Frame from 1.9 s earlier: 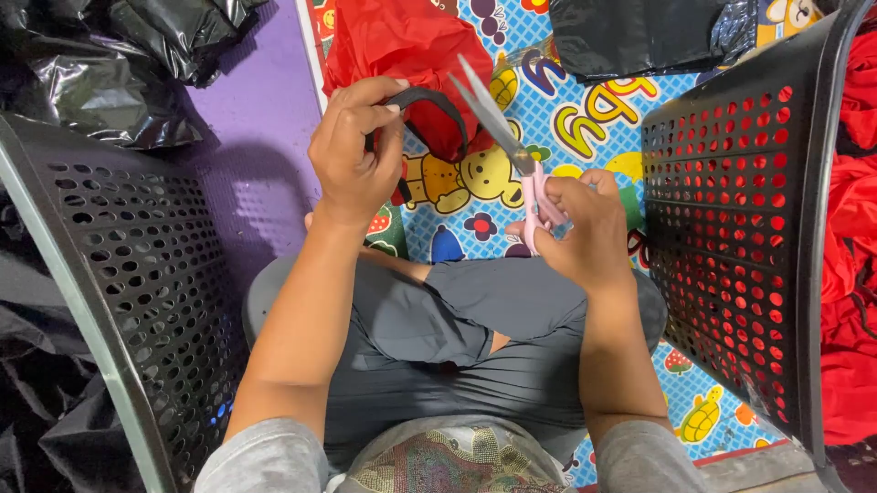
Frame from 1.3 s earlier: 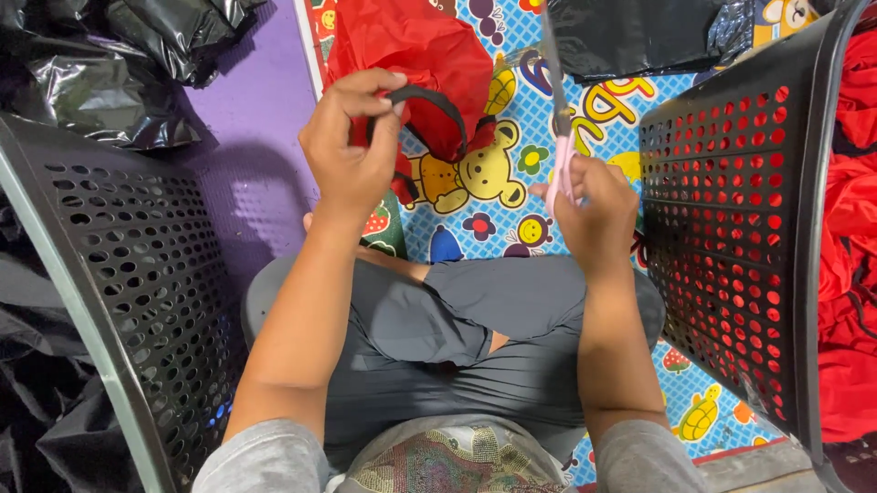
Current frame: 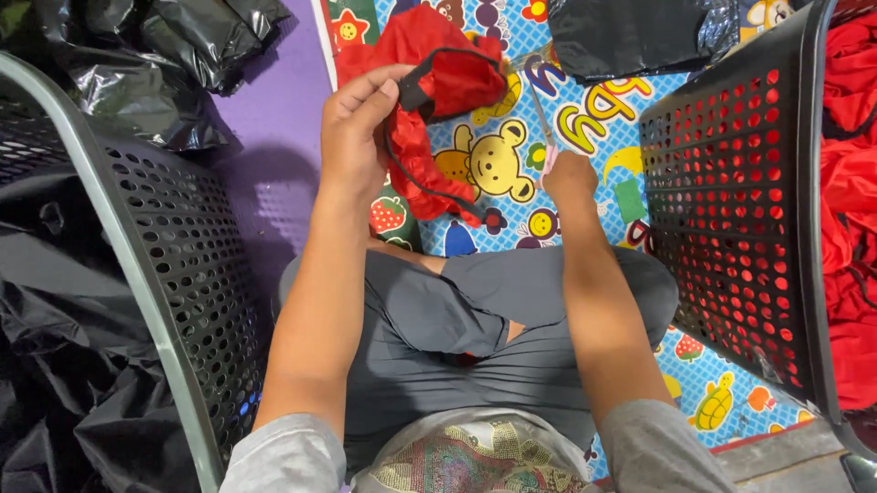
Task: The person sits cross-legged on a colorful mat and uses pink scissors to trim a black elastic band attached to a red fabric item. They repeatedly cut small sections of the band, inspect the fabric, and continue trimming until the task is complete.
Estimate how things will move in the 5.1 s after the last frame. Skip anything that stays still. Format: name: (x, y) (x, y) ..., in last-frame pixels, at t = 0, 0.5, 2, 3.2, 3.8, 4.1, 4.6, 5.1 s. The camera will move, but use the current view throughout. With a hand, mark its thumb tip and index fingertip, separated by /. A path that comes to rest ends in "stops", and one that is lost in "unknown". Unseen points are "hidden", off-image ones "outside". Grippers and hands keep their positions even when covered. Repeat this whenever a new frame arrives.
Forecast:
pink-handled scissors: (548, 142) (567, 104) (501, 134) (495, 131) (496, 131) (495, 131) (523, 122) (507, 125)
red fabric item with black elastic trim: (428, 103) (424, 101) (433, 88) (430, 78) (422, 81) (420, 81) (424, 83) (415, 90)
left hand: (392, 91)/(409, 71) (399, 90)/(403, 71) (393, 71)/(396, 57) (406, 100)/(382, 59) (403, 93)/(377, 56) (401, 97)/(381, 60) (390, 93)/(361, 52) (386, 91)/(355, 50)
right hand: (540, 181)/(557, 173) (550, 148)/(561, 148) (533, 189)/(538, 154) (526, 185)/(529, 156) (518, 188)/(528, 153) (521, 192)/(527, 158) (518, 182)/(545, 158) (526, 182)/(534, 154)

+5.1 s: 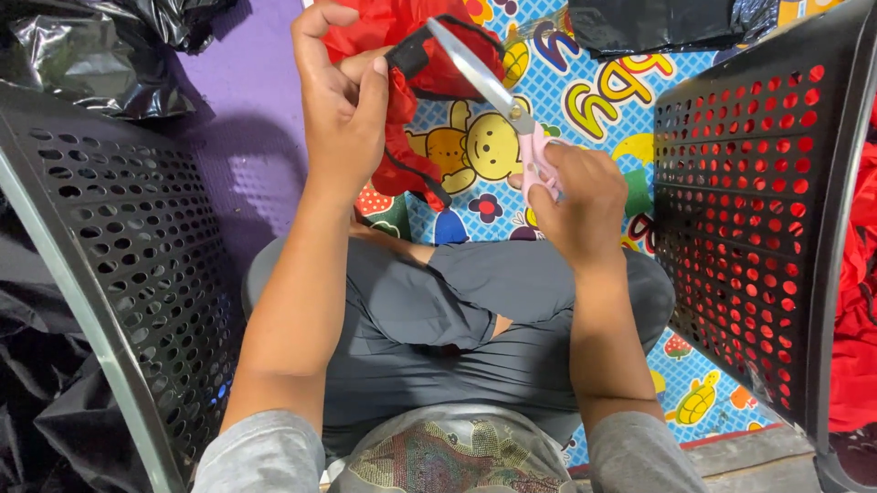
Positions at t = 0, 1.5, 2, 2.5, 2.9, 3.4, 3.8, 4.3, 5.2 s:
pink-handled scissors: (518, 116) (503, 122) (548, 104) (505, 125) (502, 125) (542, 111) (516, 128) (511, 134) (507, 141)
red fabric item with black elastic trim: (415, 71) (422, 67) (417, 77) (411, 77) (416, 64) (409, 103) (402, 108) stops
left hand: (382, 69)/(346, 20) (386, 77)/(366, 32) (392, 89)/(344, 22) (390, 86)/(344, 18) (390, 88)/(361, 24) (387, 80)/(388, 57) (387, 85)/(377, 45) (386, 91)/(380, 75) (390, 105)/(387, 92)
right hand: (534, 181)/(545, 152) (540, 181)/(540, 155) (554, 178)/(571, 146) (535, 188)/(542, 153) (541, 184)/(543, 154) (552, 180)/(568, 148) (544, 190)/(550, 156) (548, 193)/(551, 160) (557, 197)/(551, 165)

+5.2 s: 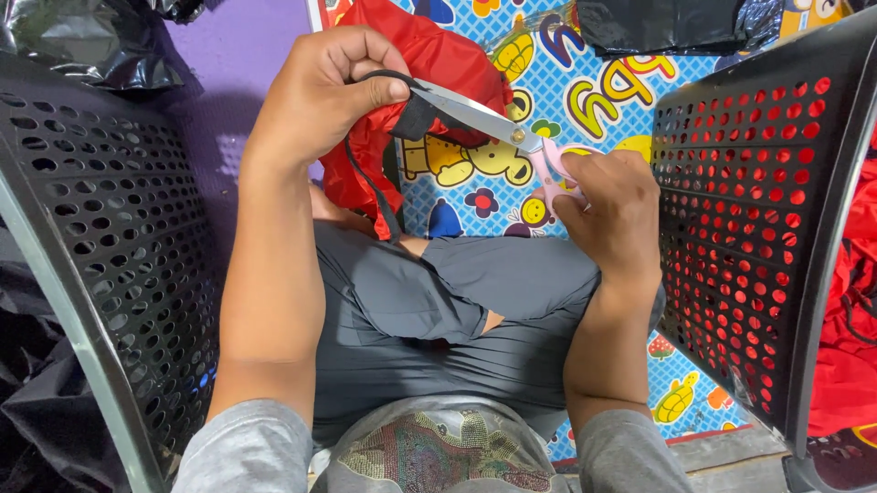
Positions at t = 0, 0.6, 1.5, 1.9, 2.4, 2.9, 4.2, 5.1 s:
pink-handled scissors: (521, 137) (545, 129) (516, 138) (515, 138) (519, 135) (544, 117) (509, 126) (528, 118)
red fabric item with black elastic trim: (411, 99) (411, 93) (407, 98) (407, 97) (410, 100) (409, 92) (432, 87) (433, 89)
left hand: (403, 92)/(402, 78) (400, 89)/(399, 75) (401, 76)/(403, 83) (401, 84)/(407, 85) (400, 83)/(407, 87) (391, 72)/(405, 69) (397, 78)/(399, 34) (402, 71)/(404, 27)
right hand: (567, 197)/(564, 164) (570, 196)/(579, 160) (557, 192)/(558, 163) (554, 197)/(554, 164) (566, 192)/(561, 162) (568, 183)/(574, 153) (541, 194)/(544, 157) (541, 185)/(558, 152)

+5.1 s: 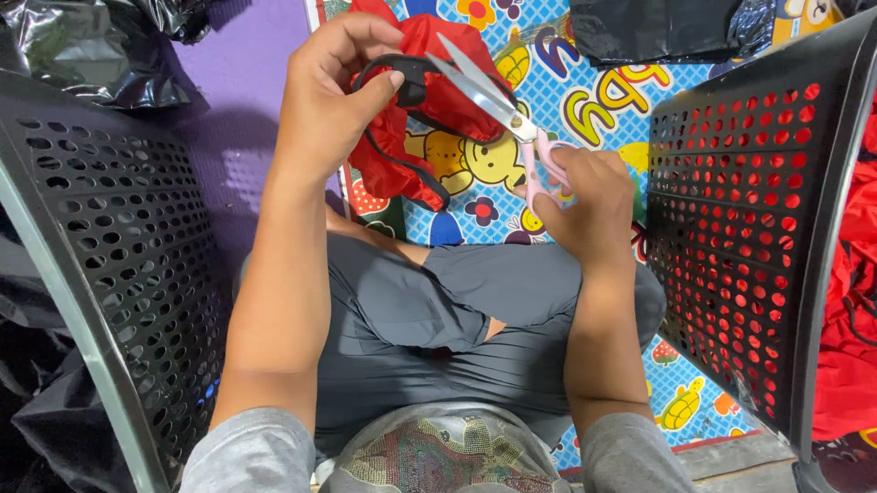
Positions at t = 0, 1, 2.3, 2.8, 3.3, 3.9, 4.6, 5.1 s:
pink-handled scissors: (519, 125) (510, 129) (473, 146) (469, 148) (504, 131) (487, 143) (488, 143) (507, 143)
red fabric item with black elastic trim: (425, 99) (426, 99) (375, 37) (388, 47) (384, 47) (407, 57) (409, 55) (393, 42)
left hand: (395, 82)/(396, 41) (401, 93)/(386, 36) (394, 71)/(381, 68) (422, 81)/(400, 81) (422, 79)/(407, 58) (422, 84)/(408, 55) (419, 90)/(408, 68) (425, 91)/(414, 67)
right hand: (535, 189)/(550, 156) (547, 186)/(548, 159) (485, 215)/(496, 186) (481, 217)/(491, 189) (511, 210)/(516, 176) (501, 211)/(516, 180) (505, 216)/(512, 191) (498, 218)/(524, 196)

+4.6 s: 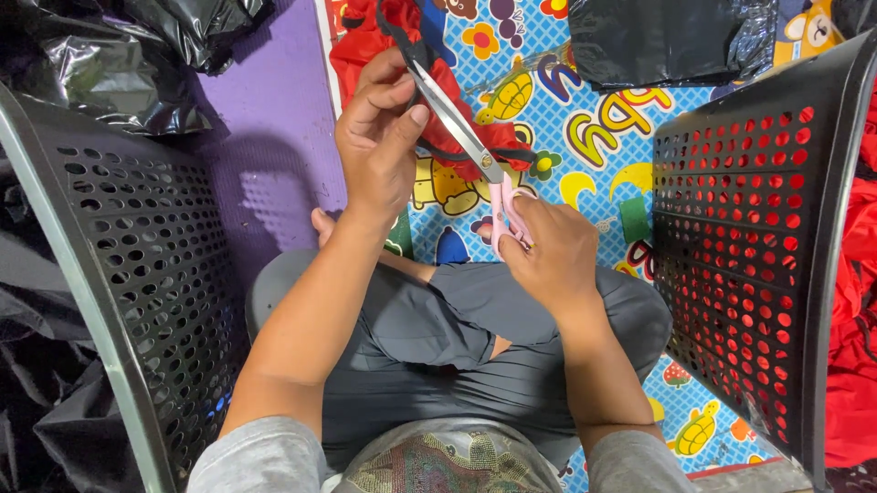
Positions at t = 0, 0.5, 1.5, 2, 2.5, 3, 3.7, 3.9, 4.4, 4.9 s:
pink-handled scissors: (489, 164) (508, 164) (499, 161) (496, 165) (545, 142) (595, 132) (575, 137) (583, 130) (504, 156) (485, 157)
red fabric item with black elastic trim: (414, 85) (399, 74) (385, 66) (390, 69) (415, 96) (442, 104) (499, 144) (497, 134) (436, 90) (395, 61)
left hand: (424, 116)/(413, 97) (429, 117)/(418, 96) (427, 118)/(418, 102) (428, 116)/(417, 99) (407, 101)/(403, 78) (440, 131)/(437, 106) (482, 176)/(490, 150) (473, 165)/(476, 128) (409, 98)/(382, 79) (405, 99)/(379, 85)
right hand: (507, 233)/(513, 210) (500, 235)/(524, 215) (523, 225)/(527, 201) (513, 232)/(522, 202) (533, 218)/(541, 200) (533, 191)/(557, 172) (521, 185)/(550, 169) (534, 190)/(563, 166) (519, 223)/(529, 187) (503, 216)/(513, 190)

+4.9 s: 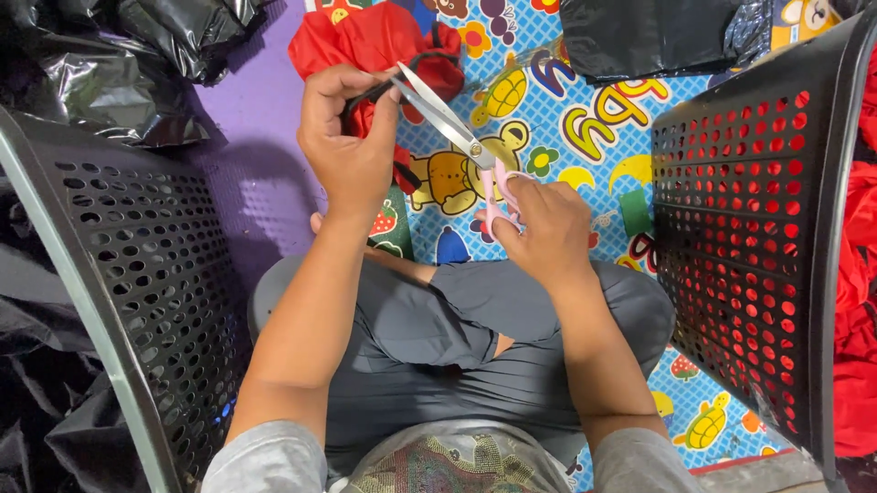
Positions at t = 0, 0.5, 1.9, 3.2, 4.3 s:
pink-handled scissors: (478, 151) (511, 140) (491, 162) (489, 162) (545, 130)
left hand: (393, 95)/(366, 82) (387, 89)/(380, 84) (383, 96)/(379, 114) (384, 95)/(379, 115) (386, 93)/(374, 102)
right hand: (500, 210)/(508, 183) (512, 209)/(528, 181) (521, 224)/(524, 191) (518, 220)/(520, 193) (549, 206)/(556, 177)

